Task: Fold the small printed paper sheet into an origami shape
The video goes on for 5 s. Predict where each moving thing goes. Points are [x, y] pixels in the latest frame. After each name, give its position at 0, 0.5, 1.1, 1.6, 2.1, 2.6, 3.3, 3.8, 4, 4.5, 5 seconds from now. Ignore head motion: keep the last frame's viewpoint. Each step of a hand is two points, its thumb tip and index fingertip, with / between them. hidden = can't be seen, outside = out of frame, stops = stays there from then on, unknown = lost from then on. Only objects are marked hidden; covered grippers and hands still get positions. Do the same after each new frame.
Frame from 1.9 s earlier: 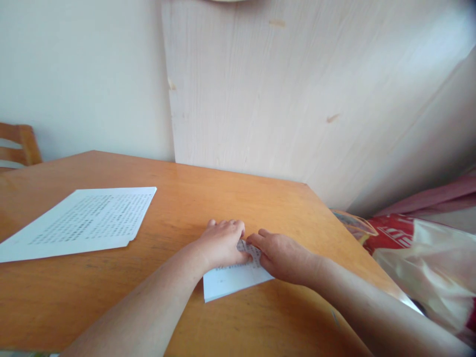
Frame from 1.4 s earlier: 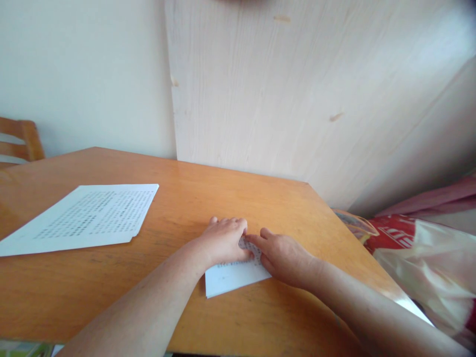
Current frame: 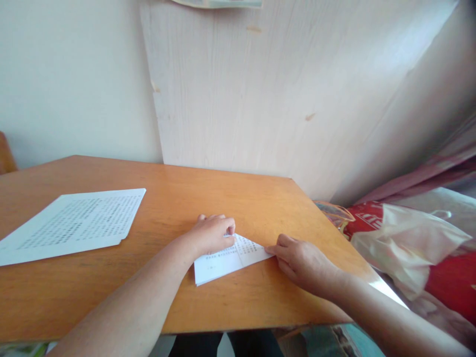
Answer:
small folded printed paper sheet: [231, 257] [231, 256] [227, 254] [225, 253] [240, 242] [249, 220] [248, 228] [242, 240] [244, 245] [244, 259] [243, 257]
left hand: [233, 238]/[231, 236] [234, 239]/[231, 237] [222, 224]/[221, 229] [224, 225]/[222, 229] [228, 210]/[227, 221] [211, 183]/[239, 203] [238, 218]/[235, 204] [233, 228]/[236, 222] [236, 228]/[237, 218] [225, 252]/[229, 250] [228, 266]/[229, 251]
right hand: [281, 259]/[269, 259] [289, 265]/[278, 262] [270, 262]/[260, 256] [256, 256]/[253, 259] [276, 228]/[274, 236] [266, 231]/[263, 233] [255, 236]/[251, 233] [272, 229]/[271, 215] [271, 242]/[265, 226] [274, 267]/[260, 253] [270, 268]/[257, 265]

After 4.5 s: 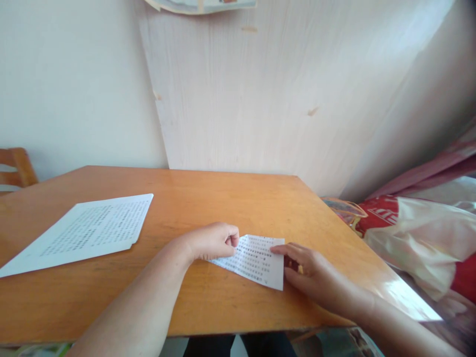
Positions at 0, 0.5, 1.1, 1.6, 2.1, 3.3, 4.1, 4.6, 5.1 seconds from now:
small folded printed paper sheet: [251, 260] [250, 258] [243, 251] stops
left hand: [231, 254]/[236, 251] [235, 267]/[236, 252] [235, 267]/[236, 252] [234, 253]/[235, 253] [233, 255]/[235, 253] [247, 264]/[237, 250] [244, 276]/[236, 250] [244, 276]/[238, 249] [245, 266]/[240, 248]
right hand: [283, 267]/[268, 254] [278, 269]/[265, 266] [263, 246]/[265, 246] [263, 247]/[264, 243] [262, 247]/[263, 244] [265, 249]/[265, 245] [264, 248]/[262, 243] [262, 247]/[253, 247] [262, 247]/[252, 242]

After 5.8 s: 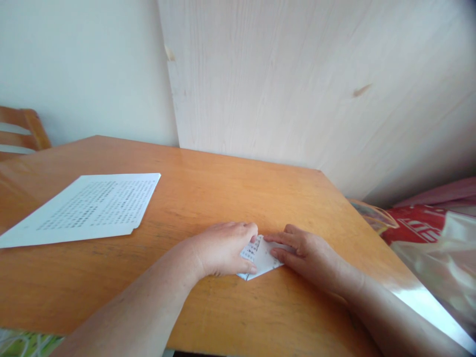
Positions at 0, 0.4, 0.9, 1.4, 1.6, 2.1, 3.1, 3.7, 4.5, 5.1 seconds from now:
left hand: [256, 275]/[254, 248] [253, 268]/[253, 247] [256, 276]/[253, 248] [253, 277]/[264, 243] [254, 276]/[264, 253] [258, 268]/[266, 251] [254, 269]/[267, 244] [252, 266]/[265, 243] [256, 268]/[266, 245] [257, 270]/[266, 249]
right hand: [277, 251]/[265, 243] [278, 251]/[266, 243] [278, 250]/[265, 243] [277, 250]/[264, 242] [277, 250]/[265, 243] [277, 251]/[267, 249] [283, 248]/[294, 250] [293, 251]/[308, 253] [290, 248]/[291, 256] [292, 256]/[289, 256]

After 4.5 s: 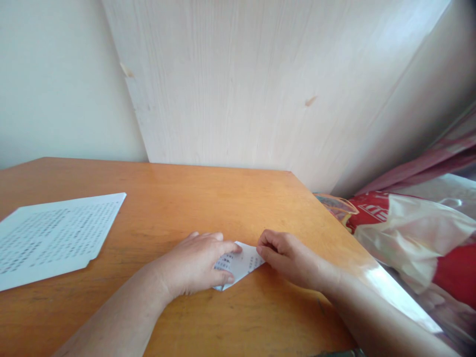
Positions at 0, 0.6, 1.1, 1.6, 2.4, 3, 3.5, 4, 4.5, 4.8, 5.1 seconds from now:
left hand: [232, 278]/[242, 252] [232, 280]/[242, 256] [235, 283]/[242, 255] [235, 285]/[243, 252] [234, 288]/[241, 260] [229, 293]/[238, 265] [220, 287]/[235, 270] [223, 287]/[240, 263] [228, 290]/[238, 264] [226, 287]/[241, 255] [222, 284]/[242, 253]
right hand: [263, 251]/[265, 259] [267, 258]/[265, 259] [260, 264]/[263, 261] [256, 264]/[262, 259] [249, 275]/[252, 267] [236, 282]/[245, 279] [232, 286]/[244, 278] [237, 281]/[249, 281] [236, 288]/[247, 279] [242, 284]/[249, 272] [249, 279]/[256, 266]

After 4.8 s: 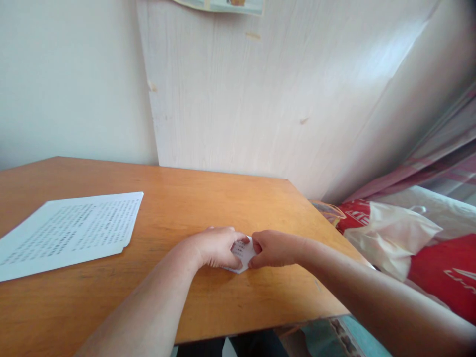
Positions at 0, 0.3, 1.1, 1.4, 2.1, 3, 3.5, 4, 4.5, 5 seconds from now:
right hand: [254, 268]/[258, 260] [259, 265]/[263, 256] [271, 257]/[278, 251] [276, 252]/[281, 250] [283, 250]/[283, 245] [287, 249]/[284, 246] [286, 248]/[284, 245] [287, 247]/[285, 244] [274, 246]/[273, 254] [261, 280]/[257, 281]

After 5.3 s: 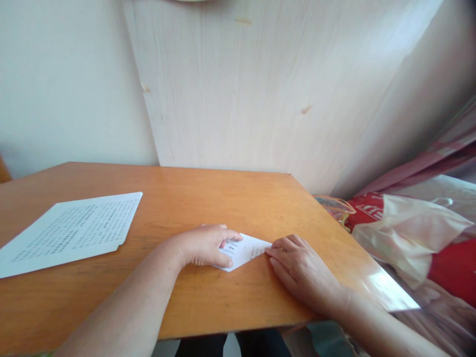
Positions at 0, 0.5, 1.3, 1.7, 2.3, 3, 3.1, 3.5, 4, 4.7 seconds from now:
left hand: [229, 265]/[243, 240] [229, 267]/[242, 240] [231, 267]/[231, 248] [234, 269]/[232, 251] [211, 273]/[217, 255] [192, 283]/[197, 260] [191, 283]/[196, 261] [190, 286]/[197, 261] [191, 261]/[183, 264] [234, 224]/[231, 229]
right hand: [274, 259]/[266, 260] [278, 234]/[273, 236] [245, 239]/[238, 246] [244, 239]/[240, 246] [245, 239]/[241, 247] [245, 238]/[243, 247] [244, 237]/[243, 246] [244, 237]/[243, 246] [247, 237]/[239, 243] [257, 241]/[258, 240]

